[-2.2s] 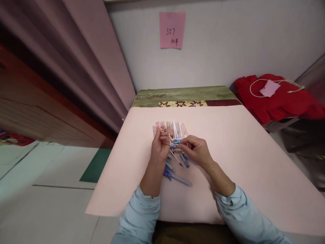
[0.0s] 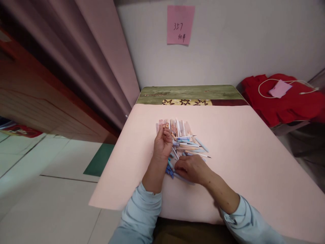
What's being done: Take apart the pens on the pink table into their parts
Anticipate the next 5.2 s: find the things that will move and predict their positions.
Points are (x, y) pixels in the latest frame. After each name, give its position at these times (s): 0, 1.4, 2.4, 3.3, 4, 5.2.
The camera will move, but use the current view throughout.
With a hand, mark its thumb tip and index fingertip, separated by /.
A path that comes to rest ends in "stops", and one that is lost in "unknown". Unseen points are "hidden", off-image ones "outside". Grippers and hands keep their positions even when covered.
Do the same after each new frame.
peach pen grip section: (166, 126) (167, 127) (187, 135) (191, 137) (184, 133) (194, 140)
left hand: (162, 128)/(164, 125) (164, 129)/(165, 127) (184, 134)/(185, 131) (187, 134)/(187, 133) (181, 132)/(181, 132) (192, 138)/(193, 139)
right hand: (178, 169)/(177, 170) (178, 159)/(179, 162) (202, 138)/(200, 137) (198, 140)/(196, 140) (188, 148)/(187, 136) (196, 144)/(195, 139)

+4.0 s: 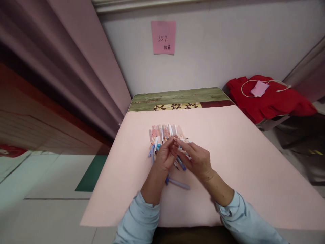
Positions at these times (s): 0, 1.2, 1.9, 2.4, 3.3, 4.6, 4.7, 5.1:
peach pen grip section: (175, 138) (185, 144) (187, 142) (181, 139) (181, 140) (165, 135) (158, 134) (152, 132)
left hand: (173, 138)/(173, 137) (183, 142)/(185, 143) (181, 141)/(184, 140) (178, 140)/(179, 139) (180, 141)/(180, 139) (162, 133)/(164, 135) (155, 132)/(158, 132) (149, 133)/(151, 131)
right hand: (181, 153)/(178, 140) (187, 147)/(185, 143) (192, 144)/(194, 142) (187, 148)/(188, 136) (188, 145)/(189, 143) (205, 136)/(204, 130) (207, 133)/(205, 133) (192, 148)/(193, 148)

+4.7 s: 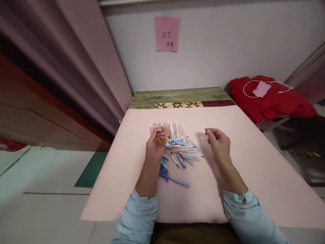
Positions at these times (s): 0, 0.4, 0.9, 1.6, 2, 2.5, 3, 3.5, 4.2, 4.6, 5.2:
peach pen grip section: (159, 131) (153, 129) (157, 131) (167, 132) (166, 133) (166, 134) (167, 135) (169, 136) (157, 135) (157, 135) (160, 134)
peach pen barrel: hidden (188, 145) (183, 148) (211, 133) (200, 143) (199, 144) (204, 140) (196, 142) (193, 138) (192, 136) (195, 140)
white ink refill: hidden hidden hidden hidden hidden (189, 140) (189, 140) (182, 139) (171, 133) stops
left hand: (156, 129)/(159, 129) (150, 130)/(153, 128) (154, 130)/(157, 129) (164, 132)/(166, 129) (162, 132)/(165, 130) (163, 132)/(164, 130) (165, 132)/(165, 131) (176, 135)/(174, 136) (163, 131)/(161, 132) (163, 131)/(161, 132) (166, 131)/(163, 133)
right hand: (208, 131)/(206, 131) (192, 146)/(194, 146) (189, 149)/(191, 149) (204, 138)/(205, 136) (195, 147)/(194, 147) (196, 148)/(195, 147) (196, 144)/(195, 145) (188, 143)/(191, 148) (192, 141)/(192, 145) (195, 137)/(194, 138) (190, 141)/(192, 140)

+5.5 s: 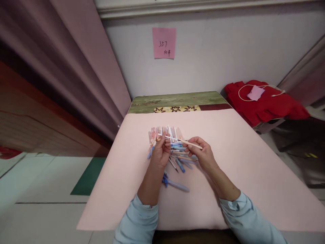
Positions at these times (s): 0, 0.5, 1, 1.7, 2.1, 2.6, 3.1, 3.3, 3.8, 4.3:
peach pen grip section: (158, 139) (161, 140) (165, 139) (165, 137) (166, 137) stops
peach pen barrel: (192, 144) (190, 143) (188, 138) (188, 143) (187, 144) (187, 144) (186, 145) stops
white ink refill: (171, 138) (175, 141) (177, 141) (176, 139) (175, 140) (175, 140) (175, 140) (174, 140) hidden hidden
left hand: (165, 135)/(162, 137) (169, 136)/(167, 137) (171, 138)/(171, 135) (169, 137)/(168, 137) (172, 137)/(172, 137) (173, 137)/(174, 138) (173, 137)/(173, 138) (173, 138)/(173, 138) (174, 139)/(174, 138) (175, 139)/(175, 137)
right hand: (189, 145)/(189, 143) (186, 145)/(185, 146) (194, 138)/(192, 144) (188, 145)/(188, 143) (187, 147)/(188, 144) stops

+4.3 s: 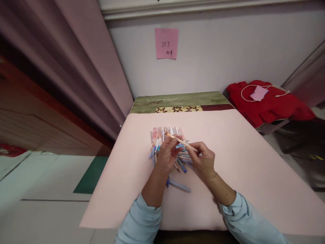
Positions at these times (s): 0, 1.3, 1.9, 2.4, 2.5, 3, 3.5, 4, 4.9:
left hand: (177, 139)/(176, 137) (175, 138)/(174, 136) (177, 138)/(175, 136) (179, 139)/(177, 137) (178, 139)/(176, 136) (177, 138)/(176, 136) (178, 139)/(176, 136) (179, 140)/(178, 136) (181, 141)/(180, 144)
right hand: (189, 148)/(190, 148) (188, 148)/(188, 151) (186, 148)/(187, 144) (190, 146)/(187, 156) (190, 146)/(186, 155) (188, 148)/(187, 154) (184, 150)/(186, 151) (183, 150)/(184, 149) (184, 150)/(187, 150)

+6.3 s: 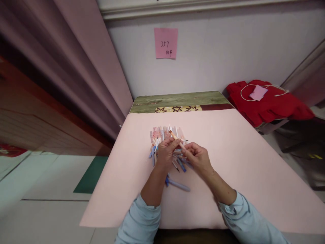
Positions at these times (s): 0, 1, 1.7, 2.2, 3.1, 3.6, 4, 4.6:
peach pen grip section: (173, 136) (133, 128) (133, 129) (135, 130) (188, 141) (192, 143) stops
peach pen barrel: (183, 147) (138, 144) (138, 143) (139, 143) (179, 158) (180, 160) stops
small pen tip cone: hidden hidden hidden (161, 150) (196, 132) (197, 134) (197, 135) (196, 136)
left hand: (180, 140)/(181, 142) (131, 134)/(137, 130) (133, 135)/(135, 130) (136, 136)/(138, 131) (185, 147)/(191, 147) (187, 149)/(193, 150) stops
right hand: (182, 151)/(184, 152) (205, 135)/(203, 135) (174, 152)/(172, 152) (164, 153)/(162, 153) (201, 130)/(200, 127) (201, 132)/(198, 128) (202, 133)/(200, 130) (199, 136)/(197, 133)

